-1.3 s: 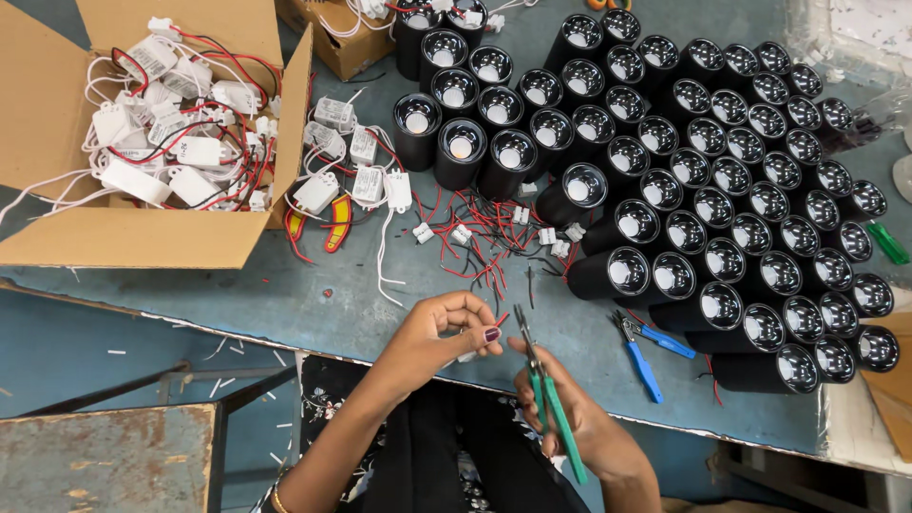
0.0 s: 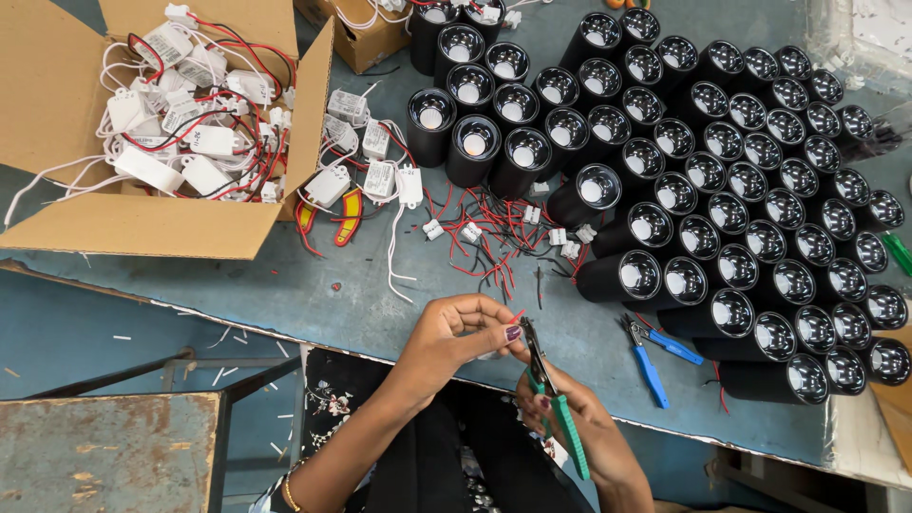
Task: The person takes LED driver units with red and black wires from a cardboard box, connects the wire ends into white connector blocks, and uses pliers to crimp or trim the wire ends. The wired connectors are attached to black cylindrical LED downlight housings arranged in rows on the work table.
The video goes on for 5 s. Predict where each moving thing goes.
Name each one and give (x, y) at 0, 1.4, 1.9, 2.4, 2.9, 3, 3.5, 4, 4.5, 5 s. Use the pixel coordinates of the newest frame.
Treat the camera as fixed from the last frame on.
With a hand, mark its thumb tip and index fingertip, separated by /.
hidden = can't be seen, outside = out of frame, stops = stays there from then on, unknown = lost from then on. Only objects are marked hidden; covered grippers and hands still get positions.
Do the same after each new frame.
white LED driver with wires: (484, 351) (475, 333) (471, 335) (473, 333) (484, 359) (496, 368) hidden hidden hidden hidden
left hand: (505, 333)/(513, 327) (505, 324)/(508, 322) (507, 326)/(508, 327) (508, 322)/(506, 327) (503, 327)/(507, 324) (499, 329)/(507, 326) (499, 315)/(499, 308) (508, 324)/(507, 319) (509, 331)/(517, 325) (510, 330)/(516, 324)
right hand: (536, 398)/(513, 347) (528, 419)/(511, 346) (533, 405)/(504, 347) (533, 424)/(512, 346) (551, 391)/(515, 352) (548, 409)/(513, 357) (527, 466)/(538, 346) (518, 443)/(539, 346) (556, 394)/(535, 347) (555, 425)/(521, 351)

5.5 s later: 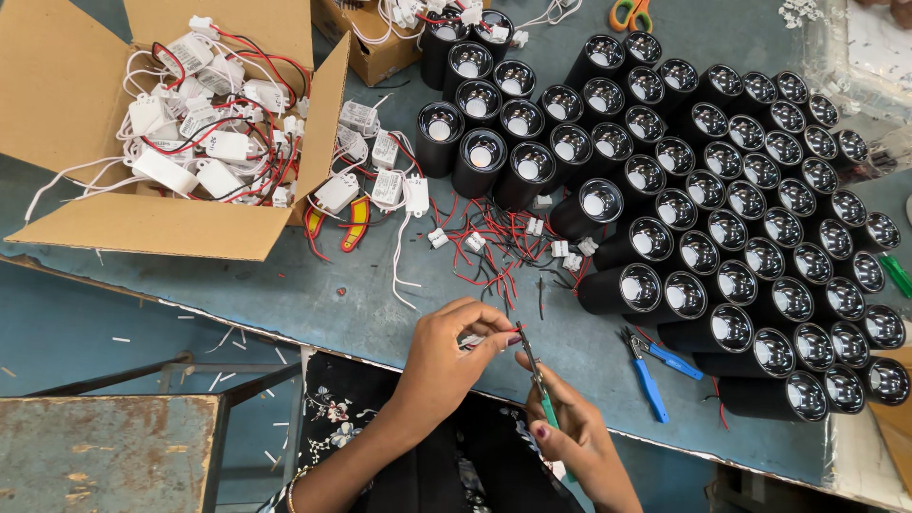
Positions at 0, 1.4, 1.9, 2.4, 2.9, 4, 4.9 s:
green-handled wire stripper pliers: (546, 402) (545, 407) (538, 403) (543, 407) (561, 390) (532, 356) (532, 356)
white LED driver with wires: (470, 342) (492, 379) (485, 377) (478, 376) (496, 385) (454, 327) (479, 345)
small white connector block: (475, 242) (475, 242) (475, 242) (475, 242) (475, 242) (473, 241) (521, 318)
left hand: (509, 337)/(506, 328) (510, 325)/(507, 338) (510, 326)/(506, 334) (501, 340)/(503, 341) (499, 346)/(505, 349) (456, 292)/(456, 285) (494, 311)/(499, 305)
right hand: (535, 426)/(523, 361) (583, 416)/(511, 363) (525, 438)/(507, 364) (550, 418)/(508, 368) (551, 418)/(525, 364) (472, 255)/(483, 234) (526, 328)/(522, 308)

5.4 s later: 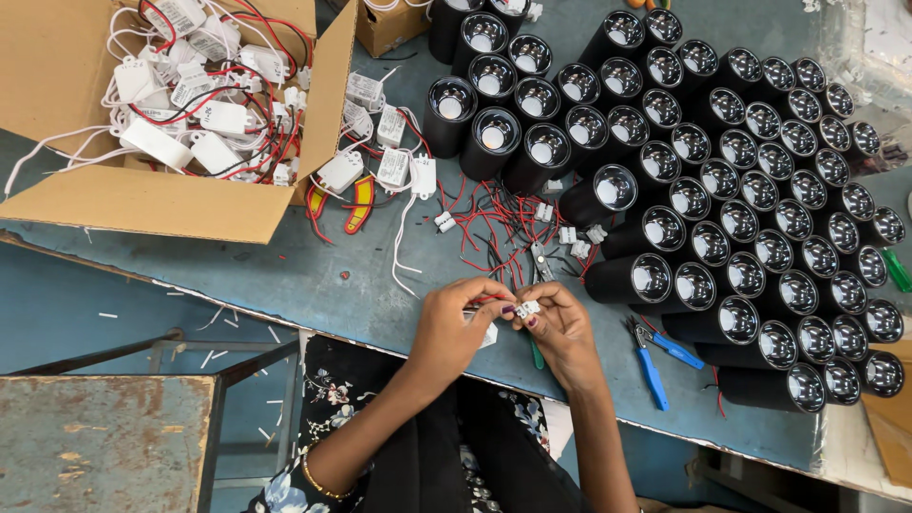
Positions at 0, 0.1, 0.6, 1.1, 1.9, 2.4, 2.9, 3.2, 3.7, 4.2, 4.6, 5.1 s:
green-handled wire stripper pliers: (537, 345) (537, 345) (537, 345) (537, 345) (537, 345) (537, 345) (537, 345) (537, 345) (537, 345) (556, 308) (556, 311) (609, 330)
white LED driver with wires: (487, 335) (491, 336) (490, 333) (494, 342) (491, 343) (455, 306) outside outside outside outside outside hidden
small white connector block: (527, 309) (528, 307) (532, 304) (527, 311) (521, 316) (496, 257) outside outside outside outside hidden hidden
white LED driver with wires: (423, 175) (423, 175) (423, 175) (423, 175) (423, 175) (423, 175) (423, 175) (423, 175) (423, 175) (423, 172) (381, 225) (410, 281)
left hand: (504, 305)/(507, 298) (509, 306)/(509, 299) (493, 295)/(495, 289) (506, 316)/(505, 315) (503, 320)/(499, 316) (473, 267)/(474, 268) outside (275, 63)/(271, 56) (399, 226)/(405, 201) (420, 194)/(416, 160) (404, 268)/(425, 251) (484, 318)/(485, 295)
right hand: (529, 317)/(526, 297) (529, 316)/(526, 297) (539, 311)/(528, 295) (533, 316)/(524, 302) (523, 319)/(514, 306) (535, 298)/(509, 282) (527, 297)/(505, 282) (524, 297)/(505, 283) (532, 309)/(536, 291) (522, 322)/(562, 292) (524, 319)/(562, 286) (626, 345)/(591, 303)

